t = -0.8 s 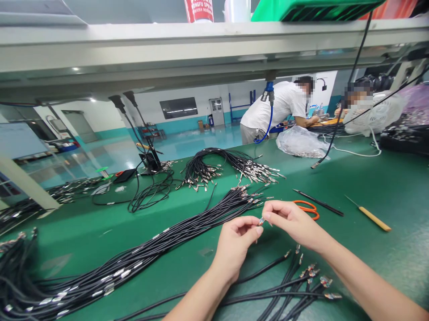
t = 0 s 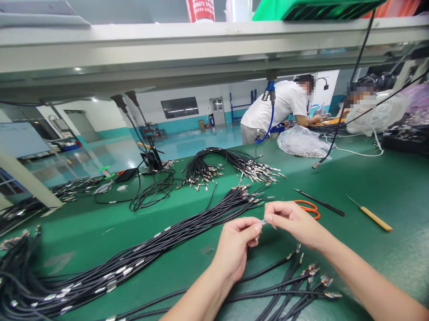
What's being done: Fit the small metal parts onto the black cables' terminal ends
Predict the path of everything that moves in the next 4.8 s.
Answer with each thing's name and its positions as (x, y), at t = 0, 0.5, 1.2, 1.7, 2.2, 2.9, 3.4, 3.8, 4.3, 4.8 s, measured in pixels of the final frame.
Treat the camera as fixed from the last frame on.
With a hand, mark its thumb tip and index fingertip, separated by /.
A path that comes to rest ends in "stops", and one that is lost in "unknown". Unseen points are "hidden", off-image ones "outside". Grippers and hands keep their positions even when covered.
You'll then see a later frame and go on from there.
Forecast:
black cable with metal terminals: (259, 224) (259, 224) (259, 224) (258, 225) (257, 226) (272, 259) (270, 291) hidden hidden hidden
black cable with metal terminals: hidden hidden hidden hidden hidden hidden hidden (239, 224) (213, 241) (208, 242)
left hand: (264, 225)/(264, 231) (265, 226)/(264, 227) (265, 227)/(264, 227) (261, 226)/(261, 229) (257, 219)/(262, 227) (266, 264)/(277, 264) (275, 296)/(288, 298) (258, 251)/(261, 252) (262, 236)/(267, 239) (260, 227)/(265, 235)
right hand: (265, 216)/(276, 226) (265, 216)/(274, 225) (263, 216)/(271, 226) (263, 218)/(271, 227) (264, 218)/(270, 227) (275, 224)/(281, 231) (269, 216)/(262, 209) (267, 218)/(270, 222) (268, 220)/(278, 227) (261, 214)/(276, 229)

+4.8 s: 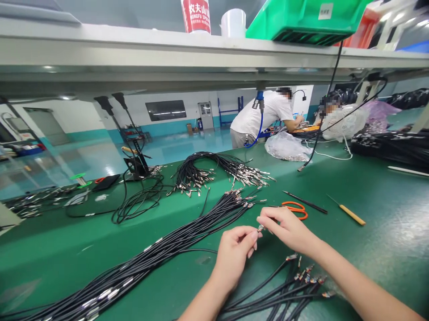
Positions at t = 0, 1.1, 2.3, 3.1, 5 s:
left hand: (258, 231)/(262, 239) (263, 236)/(265, 236) (262, 233)/(262, 235) (263, 241)/(262, 227) unknown
right hand: (258, 218)/(273, 232) (257, 217)/(268, 235) (258, 215)/(268, 232) (260, 218)/(267, 226) unknown

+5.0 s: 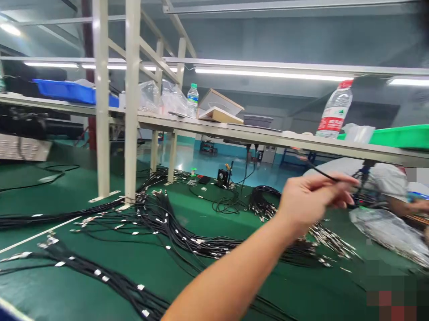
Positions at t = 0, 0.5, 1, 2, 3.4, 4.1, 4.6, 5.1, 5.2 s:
black cable with metal terminals: (322, 173) (241, 110) (272, 127) (313, 212) hidden hidden hidden hidden hidden
black cable with metal terminals: hidden hidden hidden hidden hidden (341, 266) (335, 268) (330, 266) (331, 265)

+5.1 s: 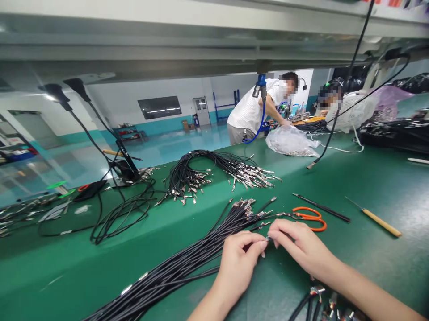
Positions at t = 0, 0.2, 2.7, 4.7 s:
black cable with metal terminals: (251, 245) (252, 242) hidden (192, 149)
right hand: (270, 234)/(276, 248) (270, 230)/(281, 251) (295, 187)/(293, 194) unknown

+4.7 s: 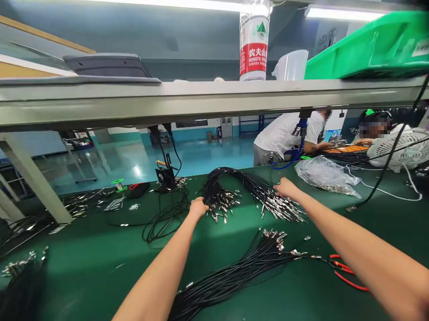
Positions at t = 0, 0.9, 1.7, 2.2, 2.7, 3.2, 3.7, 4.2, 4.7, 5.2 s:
black cable with metal terminals: hidden (302, 264) (291, 269) (292, 270) (295, 268) (292, 269) (301, 270) (305, 270) (304, 270) (293, 267)
left hand: (212, 193)/(210, 191) (295, 269)/(303, 274) (302, 267)/(310, 272) (306, 269)/(308, 269) (306, 268)/(306, 271) (306, 268)/(306, 268) (309, 272)/(311, 277) (311, 271)/(312, 282) (312, 271)/(314, 280) (307, 265)/(314, 268)

